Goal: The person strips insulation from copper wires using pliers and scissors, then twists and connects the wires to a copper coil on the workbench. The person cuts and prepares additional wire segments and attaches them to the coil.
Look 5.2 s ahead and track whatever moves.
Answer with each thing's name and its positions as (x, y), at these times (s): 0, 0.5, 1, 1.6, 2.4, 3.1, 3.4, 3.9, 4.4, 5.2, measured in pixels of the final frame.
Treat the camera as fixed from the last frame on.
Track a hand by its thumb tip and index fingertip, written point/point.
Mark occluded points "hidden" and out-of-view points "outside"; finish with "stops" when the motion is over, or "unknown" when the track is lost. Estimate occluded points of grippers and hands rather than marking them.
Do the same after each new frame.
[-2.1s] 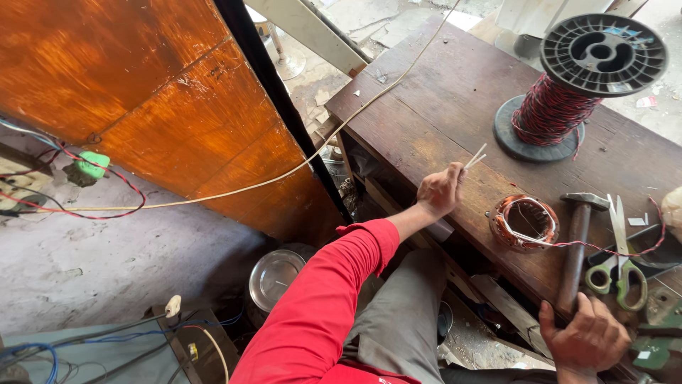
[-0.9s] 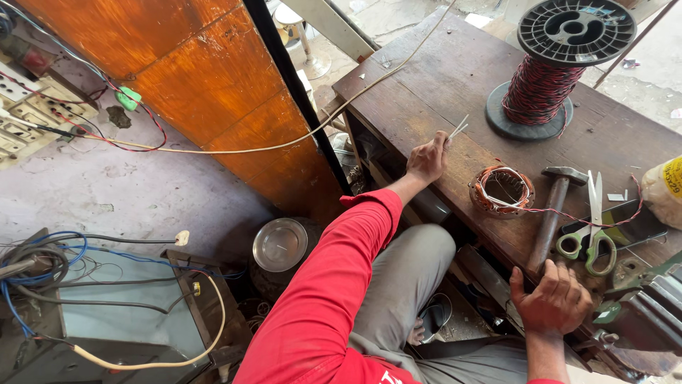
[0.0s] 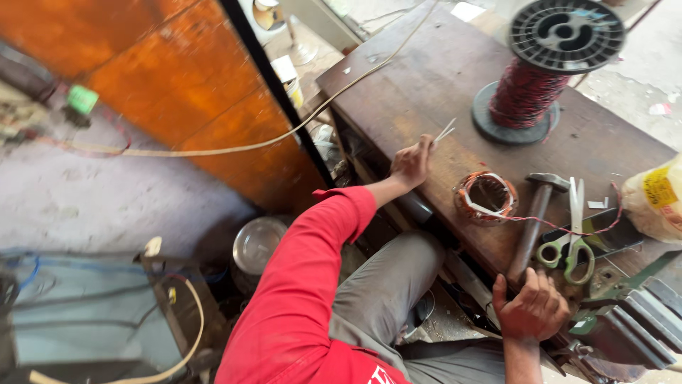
short red-black wires with white sleeves: (442, 134) (442, 129) (444, 129) (445, 130) (454, 266) (469, 278) stops
left hand: (434, 144)/(430, 143) (434, 138)/(430, 137) (437, 139)/(431, 138) (438, 138)/(432, 137) (438, 269)/(439, 270) (448, 276)/(451, 284) (453, 278)/(457, 282) (453, 275)/(456, 279) stops
right hand: (503, 273)/(533, 269) (503, 264)/(534, 260) (507, 264)/(538, 260) (505, 271)/(536, 267) (453, 277)/(460, 264) (473, 279)/(475, 274) (467, 276)/(469, 275) (466, 277)/(467, 277) (468, 277)/(471, 277) (475, 280)/(476, 280)

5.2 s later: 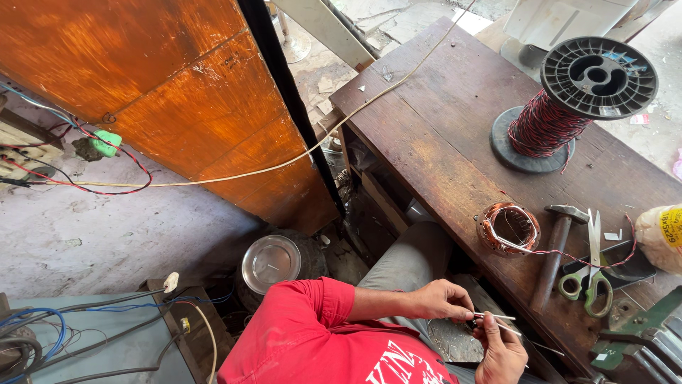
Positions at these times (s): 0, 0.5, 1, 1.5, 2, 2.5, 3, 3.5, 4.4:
short red-black wires with white sleeves: (488, 318) (487, 317) (486, 318) (483, 317) (483, 317) (482, 319) (482, 316) (475, 323) (468, 325)
left hand: (471, 317)/(471, 316) (469, 312)/(470, 316) (468, 316)/(468, 316) (467, 316)/(467, 316) (466, 318)/(466, 318) (464, 317)/(463, 317) (462, 313)/(461, 313) (456, 323)/(454, 319) (464, 316)/(470, 320)
right hand: (490, 318)/(489, 316) (486, 318)/(486, 311) (480, 315)/(476, 317) (477, 316)/(475, 313) (477, 317)/(478, 315) (477, 316)/(478, 314) (482, 314)/(481, 316) (471, 317)/(470, 322) (465, 325)/(456, 324)

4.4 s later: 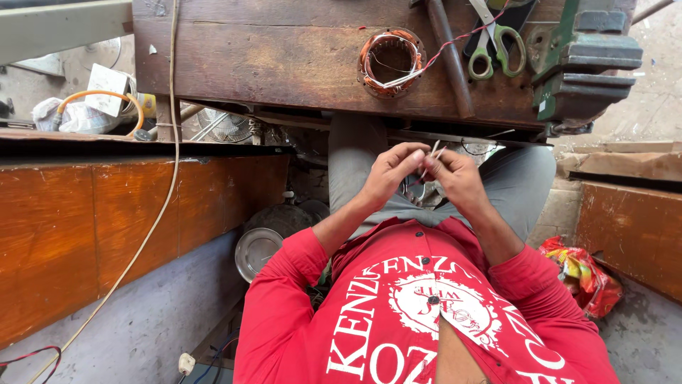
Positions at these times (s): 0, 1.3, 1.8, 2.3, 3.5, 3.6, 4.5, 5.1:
short red-black wires with white sleeves: (429, 159) (434, 164) (431, 162) (420, 173) (398, 151) (401, 151) (397, 130) (395, 137)
green-handled scissors: (491, 30) (491, 30) (491, 30) (491, 30) (479, 62) (474, 77) (430, 177) (426, 180)
left hand: (419, 157)/(428, 153) (420, 174)/(418, 175) (419, 165)/(416, 156) (423, 151)/(426, 152) (398, 149)/(402, 150) (400, 149)/(405, 148) (400, 134)/(402, 132) (395, 142)/(394, 132)
right hand: (427, 161)/(422, 166) (431, 162)/(430, 159) (432, 158)/(425, 162) (417, 168)/(414, 172) (484, 70)/(500, 48) (490, 76)/(481, 74) (427, 210)/(436, 164) (426, 214)/(429, 166)

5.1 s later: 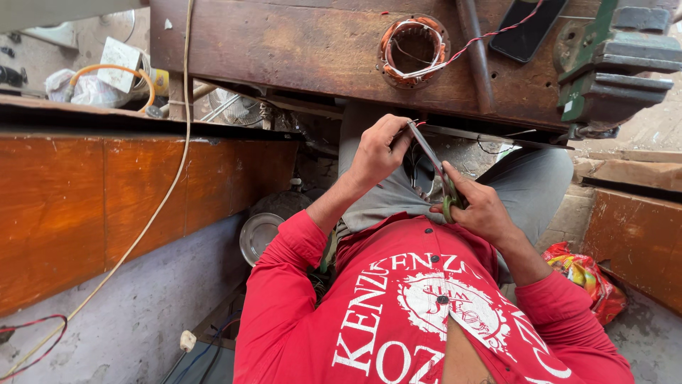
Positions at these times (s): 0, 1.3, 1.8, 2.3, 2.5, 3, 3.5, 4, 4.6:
short red-black wires with white sleeves: (412, 127) (416, 136) (422, 142) (434, 166) (441, 178) (416, 162) (411, 158) (394, 130) (400, 109)
green-handled scissors: (442, 173) (522, 121) (523, 92) (503, 90) stops
left hand: (411, 132)/(411, 121) (413, 137)/(416, 134) (420, 145)/(422, 144) (432, 166)/(432, 163) (436, 176)/(440, 180) (408, 160)/(413, 165) (403, 158)/(409, 164) (388, 130)/(395, 131) (395, 96)/(400, 99)
right hand: (438, 208)/(445, 159) (507, 153)/(538, 123) (516, 124)/(528, 103) (438, 174)/(440, 167) (449, 182)/(446, 189) (645, 103)/(587, 117) (412, 91)/(437, 35) (412, 56)/(418, 49) (420, 76)/(427, 64)

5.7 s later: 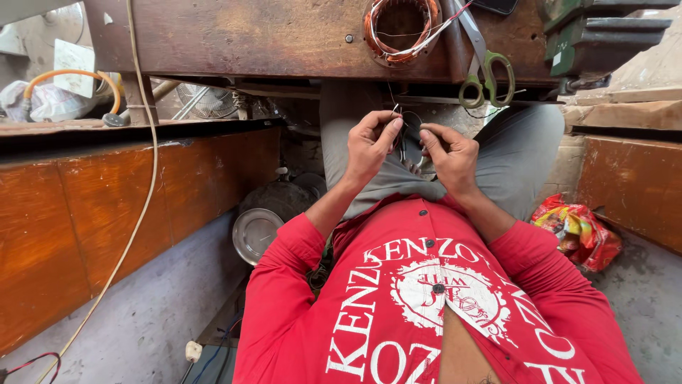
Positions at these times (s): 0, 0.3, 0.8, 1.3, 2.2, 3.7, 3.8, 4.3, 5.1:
right hand: (424, 134)/(424, 126) (410, 128)/(402, 120) (397, 137)/(394, 131) (404, 137)/(407, 126) (417, 123)/(422, 111) (407, 138)/(405, 131) (411, 136)/(411, 125) (407, 127)/(409, 122) (405, 123)/(409, 119)

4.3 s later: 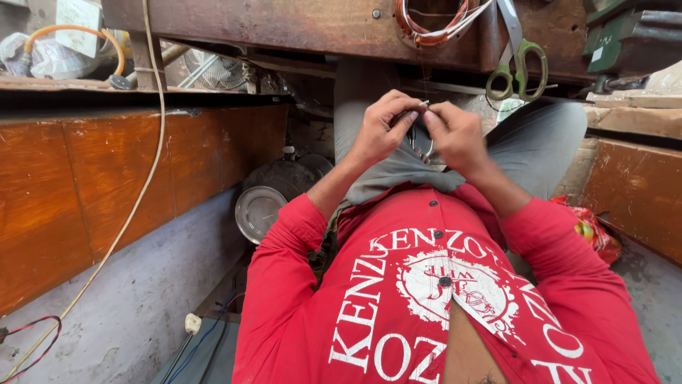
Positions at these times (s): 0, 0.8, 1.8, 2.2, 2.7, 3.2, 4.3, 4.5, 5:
short red-black wires with white sleeves: (424, 108) (418, 105) (422, 97) (429, 99) (432, 110) (446, 116) (439, 132) (439, 129) (431, 127)
left hand: (416, 112)/(422, 105) (414, 110)/(419, 102) (415, 109)/(422, 98) (420, 111)/(427, 101) (431, 117)/(432, 101) (439, 120)/(447, 107) (437, 121)/(440, 111) (435, 125)/(439, 114) (429, 117)/(431, 106)
right hand: (427, 112)/(429, 107) (425, 107)/(429, 104) (428, 104)/(432, 102) (435, 108)/(438, 107) (444, 114)/(443, 104) (451, 115)/(453, 107) (446, 121)/(447, 115) (443, 122)/(446, 115) (457, 105)/(458, 99)

